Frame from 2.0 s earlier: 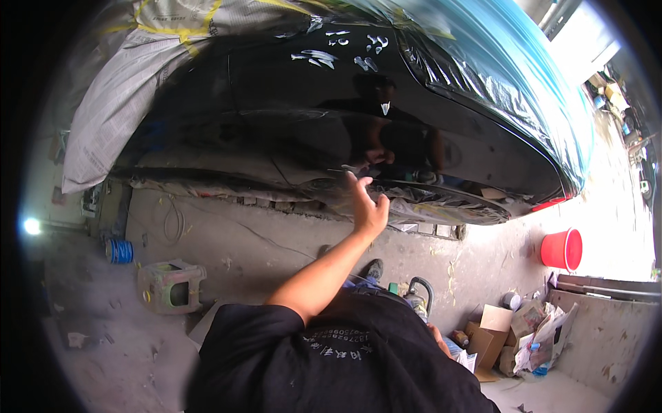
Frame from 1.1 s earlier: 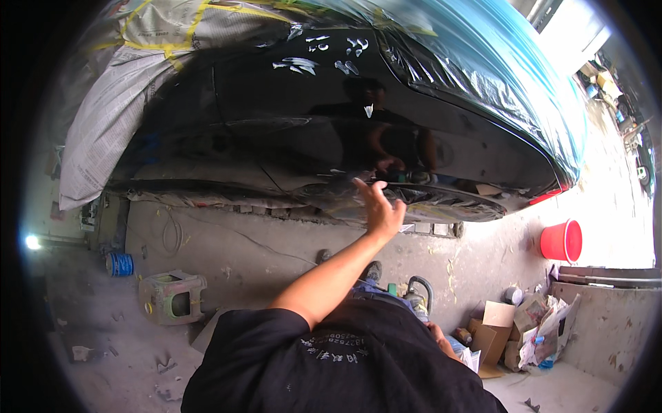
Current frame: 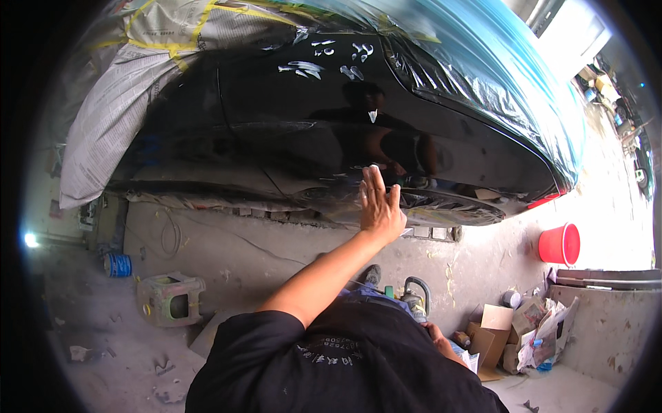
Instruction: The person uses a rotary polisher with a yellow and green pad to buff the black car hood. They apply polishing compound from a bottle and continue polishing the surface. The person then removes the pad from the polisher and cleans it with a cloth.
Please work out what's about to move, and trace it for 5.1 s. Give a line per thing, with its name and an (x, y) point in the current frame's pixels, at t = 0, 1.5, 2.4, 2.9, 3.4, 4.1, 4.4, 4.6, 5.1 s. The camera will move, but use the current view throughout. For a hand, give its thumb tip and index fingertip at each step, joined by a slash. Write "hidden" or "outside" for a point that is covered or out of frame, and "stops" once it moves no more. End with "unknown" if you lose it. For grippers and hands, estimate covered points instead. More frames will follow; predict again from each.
rotary polisher with yellow and green pad: (414, 303) (352, 307) (387, 250) (385, 204) (420, 203) (394, 195) (341, 176) (329, 171) (325, 161)
left hand: (398, 209)/(395, 183) (333, 280)/(332, 270) (355, 294)/(338, 286) (330, 224)/(323, 211) (379, 220)/(382, 205) (347, 213)/(344, 201) (285, 187)/(266, 182) (275, 189)/(258, 182) (265, 172)/(246, 170)
right hand: (420, 324)/(413, 328) (360, 343)/(361, 349) (363, 317)/(371, 306) (348, 290)/(357, 280) (380, 291)/(385, 282) (359, 285)/(368, 270) (333, 265)/(350, 247) (339, 269)/(359, 249) (348, 268)/(366, 249)

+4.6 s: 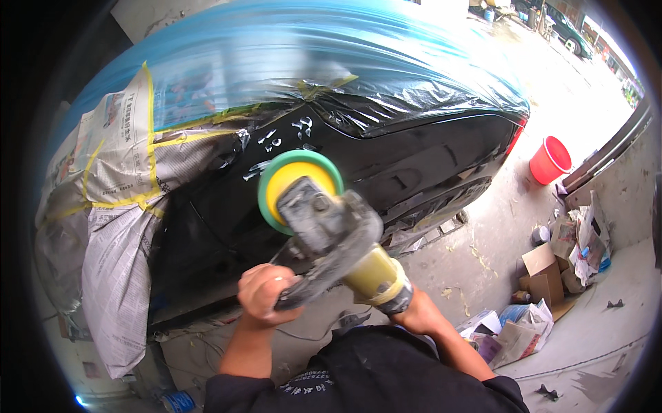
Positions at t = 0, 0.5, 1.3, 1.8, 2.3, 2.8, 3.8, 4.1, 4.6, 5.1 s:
rotary polisher with yellow and green pad: (336, 240) (328, 234) (380, 203) (327, 223) (273, 246) (326, 228) (265, 270) (354, 225) (299, 245) (362, 196)
left hand: (304, 280)/(289, 284) (290, 272)/(275, 279) (342, 246)/(326, 239) (290, 274)/(272, 275) (236, 299)/(219, 301) (287, 281)/(267, 282) (238, 313)/(223, 316) (322, 290)/(300, 285) (261, 297)/(243, 301) (325, 246)/(310, 245)
right hand: (388, 311)/(394, 285) (395, 306)/(400, 282) (428, 302)/(426, 286) (398, 304)/(399, 281) (366, 311)/(374, 279) (399, 315)/(396, 292) (356, 316)/(362, 289) (403, 305)/(403, 291) (376, 313)/(376, 290) (428, 296)/(429, 275)

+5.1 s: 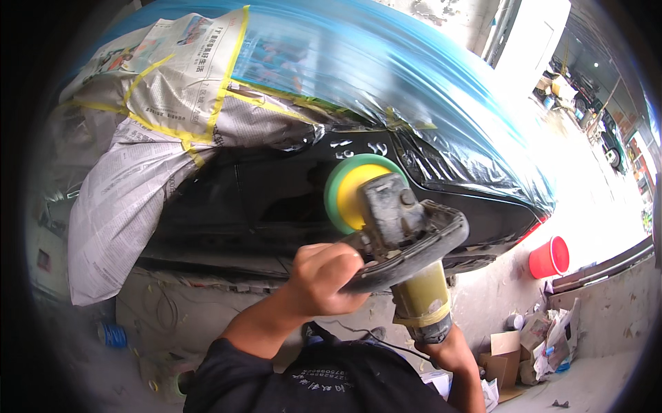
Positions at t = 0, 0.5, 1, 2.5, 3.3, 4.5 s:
rotary polisher with yellow and green pad: (402, 237) (420, 202) (421, 179) (405, 195) (344, 236) (410, 215)
left hand: (366, 272)/(359, 268) (388, 228)/(383, 221) (388, 196)/(384, 185) (360, 230)/(348, 217) (297, 295)/(277, 283) (367, 251)/(360, 244)
right hand: (417, 342)/(421, 323) (456, 343)/(459, 319) (463, 341)/(466, 322) (463, 345)/(465, 323) (409, 351)/(419, 320) (464, 356)/(463, 328)

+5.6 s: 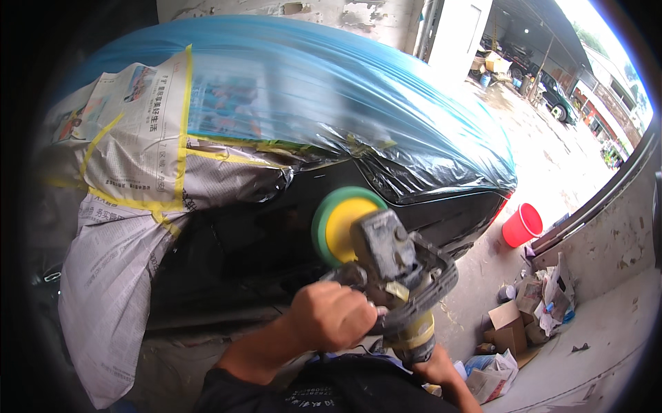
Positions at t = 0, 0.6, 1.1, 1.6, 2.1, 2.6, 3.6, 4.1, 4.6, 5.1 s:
rotary polisher with yellow and green pad: (391, 271) (373, 281) (359, 283) (418, 288) (374, 295) (367, 299) (364, 301) (361, 300) (294, 324) (322, 311)
left hand: (375, 310)/(361, 316) (360, 323)/(346, 323) (344, 324)/(333, 325) (423, 314)/(425, 310) (361, 335)/(364, 331) (359, 337)/(356, 337) (372, 339)/(369, 340) (371, 341)/(365, 341) (302, 358)/(294, 359) (326, 352)/(322, 352)
right hand: (407, 362)/(405, 346) (388, 366)/(389, 347) (383, 358)/(385, 333) (396, 353)/(395, 342) (359, 350)/(364, 332) (355, 351)/(360, 333) (334, 342)/(338, 329) (331, 341)/(335, 326) (278, 343)/(282, 331) (297, 341)/(300, 330)

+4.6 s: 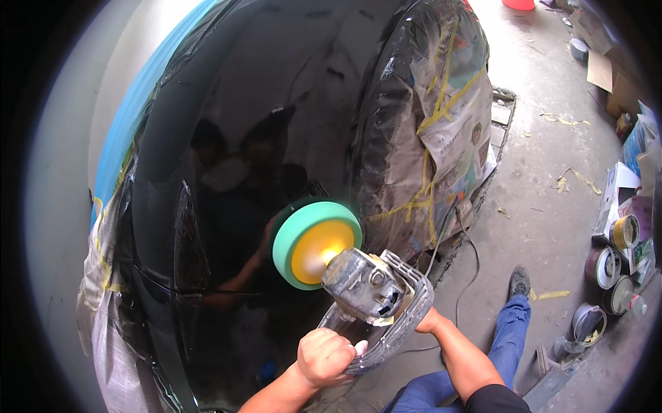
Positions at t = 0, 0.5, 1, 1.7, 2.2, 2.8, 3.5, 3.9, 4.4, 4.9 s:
rotary polisher with yellow and green pad: (370, 291) (377, 247) (369, 312) (350, 291) (391, 161) (352, 212) (373, 180) (413, 93) (419, 124) (406, 179)
left hand: (366, 343)/(348, 353) (369, 318)/(348, 326) (364, 359)/(347, 365) (326, 355)/(310, 362) (338, 246)/(311, 253) (306, 309)/(284, 314) (331, 223)/(303, 260) (403, 84)/(368, 69) (428, 148)/(400, 132) (389, 229)/(366, 225)
right hand: (394, 322)/(391, 303) (407, 306)/(402, 288) (392, 330)/(391, 307) (407, 323)/(405, 293) (454, 268)/(452, 245) (432, 279)/(431, 249) (451, 261)/(450, 229) (470, 245)/(465, 226) (431, 272)/(426, 250) (417, 304)/(416, 283)

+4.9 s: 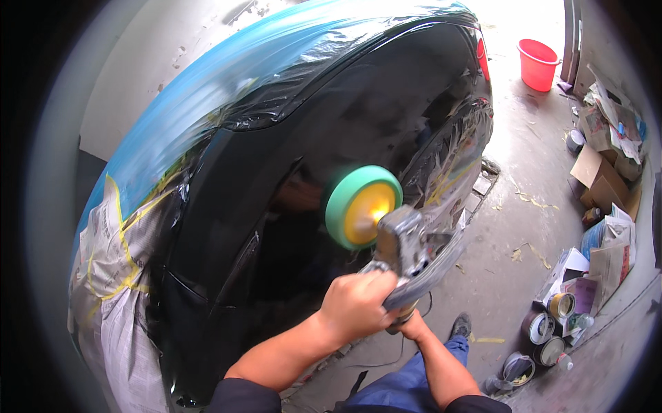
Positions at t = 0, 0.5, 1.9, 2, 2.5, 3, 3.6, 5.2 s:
rotary polisher with yellow and green pad: (398, 248) (377, 259) (361, 279) (380, 237) (348, 219) (266, 179) (200, 147) (461, 319)
left hand: (394, 295)/(385, 293) (357, 305)/(343, 314) (351, 329)/(335, 335) (366, 294)/(350, 300) (308, 275)/(287, 288) (216, 254)/(195, 261) (169, 204)/(149, 207) (453, 284)/(450, 283)
right hand: (382, 330)/(384, 314) (392, 320)/(392, 305) (391, 326)/(391, 311) (405, 310)/(407, 291) (410, 314)/(408, 288) (420, 292)/(427, 253) (401, 172)/(409, 139) (469, 407)/(478, 405)

